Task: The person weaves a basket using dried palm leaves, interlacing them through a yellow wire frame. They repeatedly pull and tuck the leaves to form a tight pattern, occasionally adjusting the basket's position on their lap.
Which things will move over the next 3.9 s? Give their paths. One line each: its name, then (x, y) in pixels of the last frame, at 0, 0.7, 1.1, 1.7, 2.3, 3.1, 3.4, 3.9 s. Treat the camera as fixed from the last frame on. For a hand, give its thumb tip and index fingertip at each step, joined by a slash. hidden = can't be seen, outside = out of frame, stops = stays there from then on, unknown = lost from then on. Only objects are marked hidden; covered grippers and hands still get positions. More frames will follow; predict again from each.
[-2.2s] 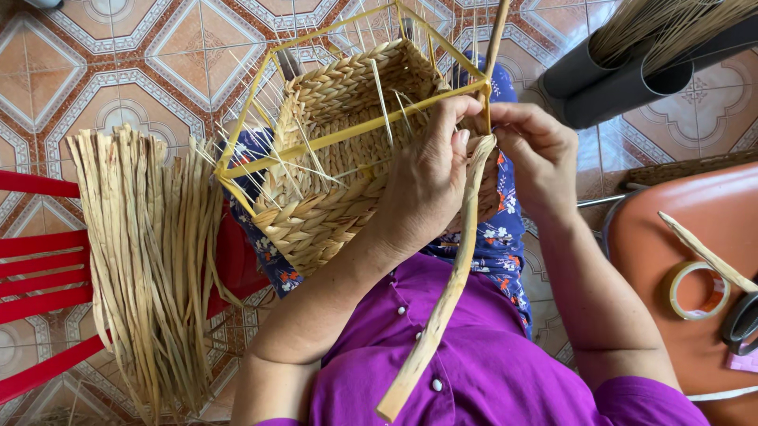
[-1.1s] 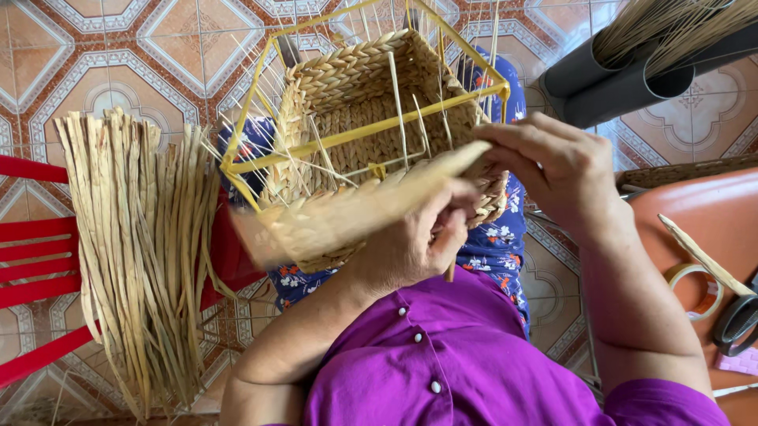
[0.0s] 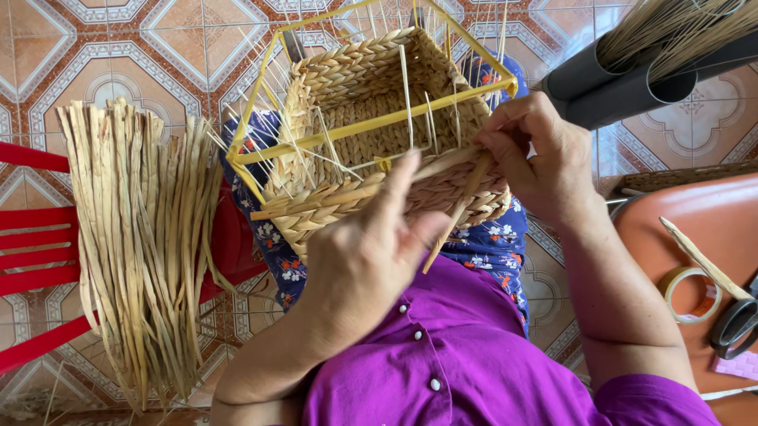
dried palm leaf strip: (349, 196) (312, 203) (317, 217) (320, 205) (413, 177) (416, 179) (434, 109) (488, 105)
short dried palm leaf strip: (456, 213) (456, 160) (508, 123) (506, 133) (429, 227) hidden hidden hidden
left hand: (435, 227)/(407, 173) (441, 175)/(447, 140) (479, 162)/(473, 147) (459, 161)/(451, 144) (421, 181)/(410, 161) (375, 185)/(404, 175) (411, 174)/(422, 156) (455, 177)/(450, 171)
right hand: (484, 136)/(503, 125) (474, 144)/(478, 132) (499, 131)/(501, 125) (493, 132)/(492, 136) (468, 160)/(475, 147) (447, 167)/(449, 145) (464, 147)/(465, 141) (469, 149)/(468, 142)

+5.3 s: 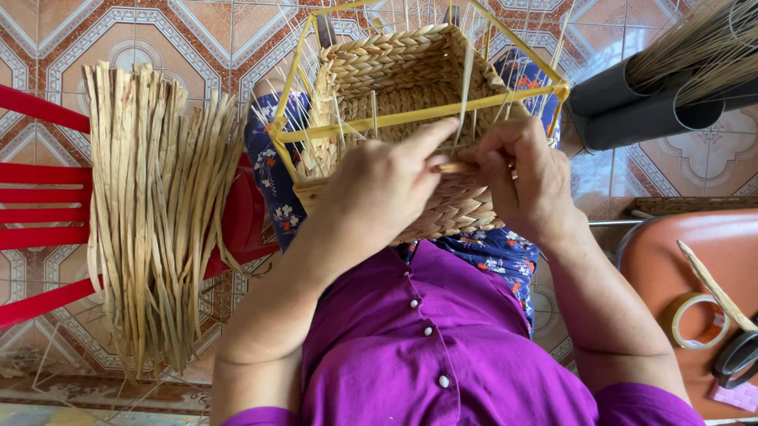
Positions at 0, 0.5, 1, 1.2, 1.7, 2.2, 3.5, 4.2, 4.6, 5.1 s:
woven basket with yellow wire frame: (409, 124) (416, 123) (414, 126) (418, 122) (423, 128) (434, 124) (416, 126) (417, 125) (410, 124) (417, 127)
dried palm leaf strip: (456, 168) (444, 199) (431, 228) (436, 221) (455, 214) (476, 211) (406, 268) (408, 269) hidden hidden
long dried palm leaf strip: hidden hidden hidden hidden hidden hidden (297, 211) (257, 226) (273, 223) (223, 268)
left hand: (442, 162)/(447, 134) (479, 161)/(465, 145) (430, 175)/(419, 158) (433, 166)/(420, 161) (165, 164)/(161, 156) (140, 186)/(132, 185) (449, 203)/(448, 178) (451, 165)/(444, 157) (456, 236)/(442, 159) (396, 201)/(363, 190)
right hand: (481, 146)/(487, 139) (482, 148)/(488, 141) (461, 164)/(466, 159) (473, 140)/(480, 143) (550, 154)/(543, 155) (556, 157)/(548, 159) (498, 165)/(503, 135) (472, 196)/(480, 190) (463, 135)/(477, 130) (438, 160)/(439, 145)

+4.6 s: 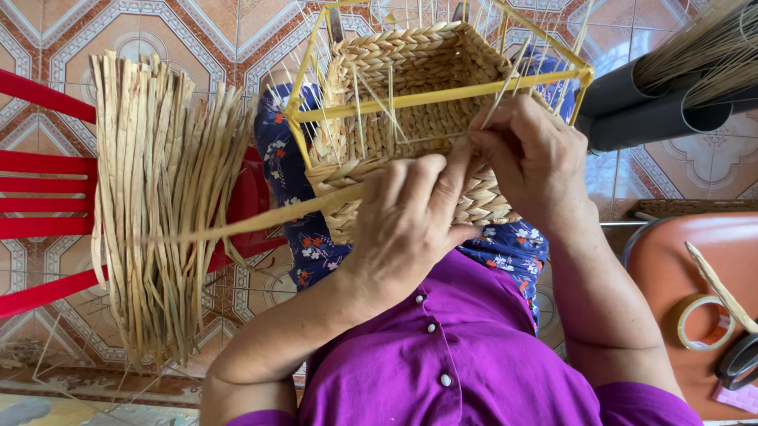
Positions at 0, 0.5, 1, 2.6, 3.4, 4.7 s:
long dried palm leaf strip: (284, 214) (236, 258) (301, 281) (448, 178) (441, 179) (217, 236)
left hand: (470, 231)/(459, 152) (418, 191)/(384, 180) (463, 187)/(450, 176) (438, 166)/(432, 145) (401, 204)/(386, 203) (401, 175)/(397, 166)
right hand: (478, 128)/(493, 123) (453, 153)/(456, 138) (464, 157)/(461, 139) (453, 132)/(454, 128) outside (424, 180)/(416, 157)

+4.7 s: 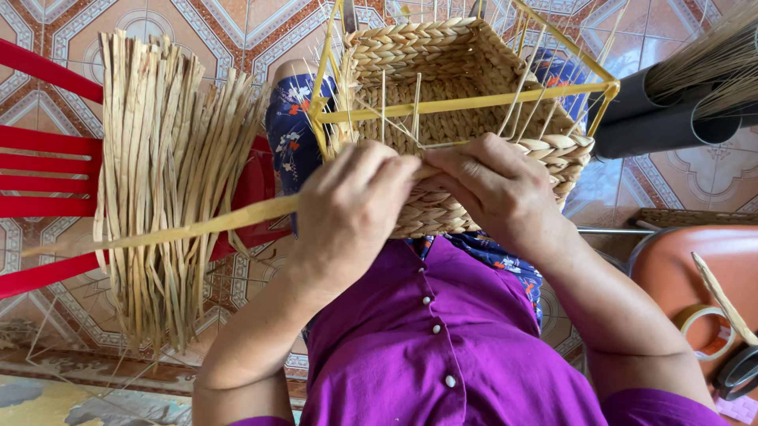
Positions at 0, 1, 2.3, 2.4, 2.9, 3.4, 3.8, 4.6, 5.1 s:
woven basket with yellow wire frame: (452, 118) (455, 115) (446, 121) (444, 120) (436, 118) (419, 123) (408, 125) (426, 120) (432, 117)
long dried palm leaf strip: (231, 220) (300, 268) (254, 222) (263, 218) (288, 203) (260, 230) (238, 241) (301, 219) (339, 202)
long dried palm leaf strip: hidden hidden hidden hidden hidden hidden hidden (141, 228) (278, 235)
left hand: (417, 168)/(415, 159) (438, 186)/(429, 177) (392, 155)/(403, 140) (409, 148)/(409, 132) (408, 187)/(405, 168) (383, 197)/(360, 162) (330, 182)/(330, 174) (127, 154)/(139, 151) (261, 241)/(258, 218)
right hand: (440, 175)/(434, 150) (454, 143)/(453, 135) (427, 154)/(425, 143) (430, 152)/(429, 143) (422, 155)/(417, 146) (424, 150)/(421, 148) (422, 157)/(430, 152) (488, 163)/(490, 164) (469, 225)/(485, 215)

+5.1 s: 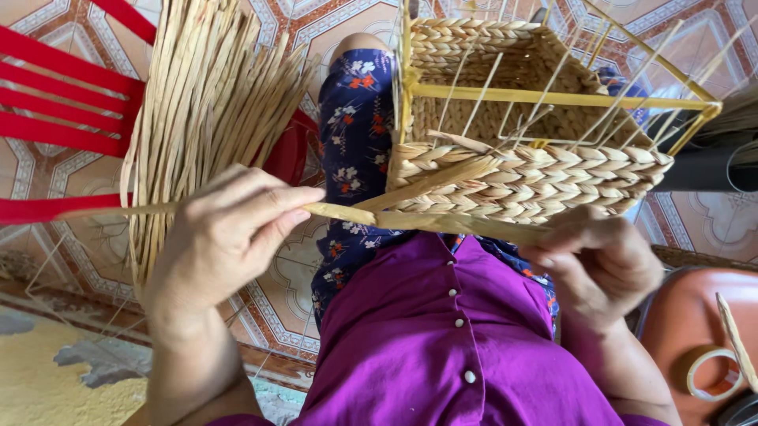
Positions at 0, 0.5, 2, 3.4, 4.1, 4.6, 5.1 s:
woven basket with yellow wire frame: (527, 124) (542, 132) (537, 129) (540, 127) (541, 130) (538, 134) (532, 131)
long dried palm leaf strip: (409, 192) (312, 204) (310, 232) (392, 240) (260, 203) (264, 203) (370, 233)
long dried palm leaf strip: (343, 213) (465, 178) (322, 249) (292, 165) (279, 151) (282, 147) (284, 144)
left hand: (321, 216)/(325, 192) (459, 187)/(472, 162) (449, 191)/(462, 153) (381, 159)/(379, 150) (432, 179)/(423, 173) (444, 153)/(441, 142) (386, 166)/(375, 145)
right hand: (543, 241)/(559, 233) (516, 173)/(533, 141) (548, 158)/(549, 155) (474, 144)/(484, 139) (442, 164)/(446, 145) (474, 148)/(477, 132) (444, 148)/(449, 138)

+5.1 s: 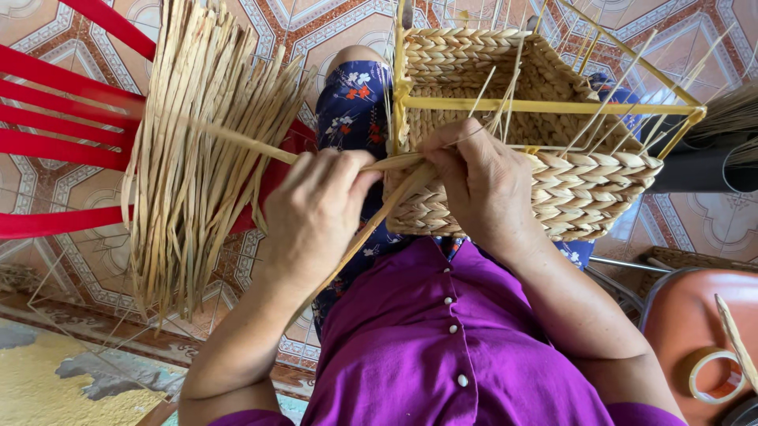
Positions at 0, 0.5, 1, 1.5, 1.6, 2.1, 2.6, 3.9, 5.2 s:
woven basket with yellow wire frame: (515, 130) (512, 127) (512, 132) (515, 139) (518, 136) (521, 140) (521, 136) (514, 131) (555, 145)
long dried palm leaf strip: (361, 237) (255, 167) (269, 190) (395, 172) (391, 170) (365, 179) (379, 183) (287, 131) hidden
long dried palm leaf strip: (272, 151) (396, 163) (305, 192) (194, 127) (185, 116) (456, 270) (569, 133) (370, 180) hidden
left hand: (375, 170)/(363, 150) (362, 180)/(382, 146) (408, 240)/(388, 211) (375, 165)/(385, 145) (377, 151)/(391, 137) (393, 138)/(413, 120) (352, 134)/(355, 118) (389, 197)/(371, 144) (339, 34)/(349, 19)
right hand: (430, 150)/(434, 140) (430, 166)/(432, 140) (411, 157)/(412, 146) (417, 158)/(416, 137) (423, 175)/(412, 138) (415, 200)/(410, 149) (457, 187)/(450, 174) (422, 157)/(410, 136) outside

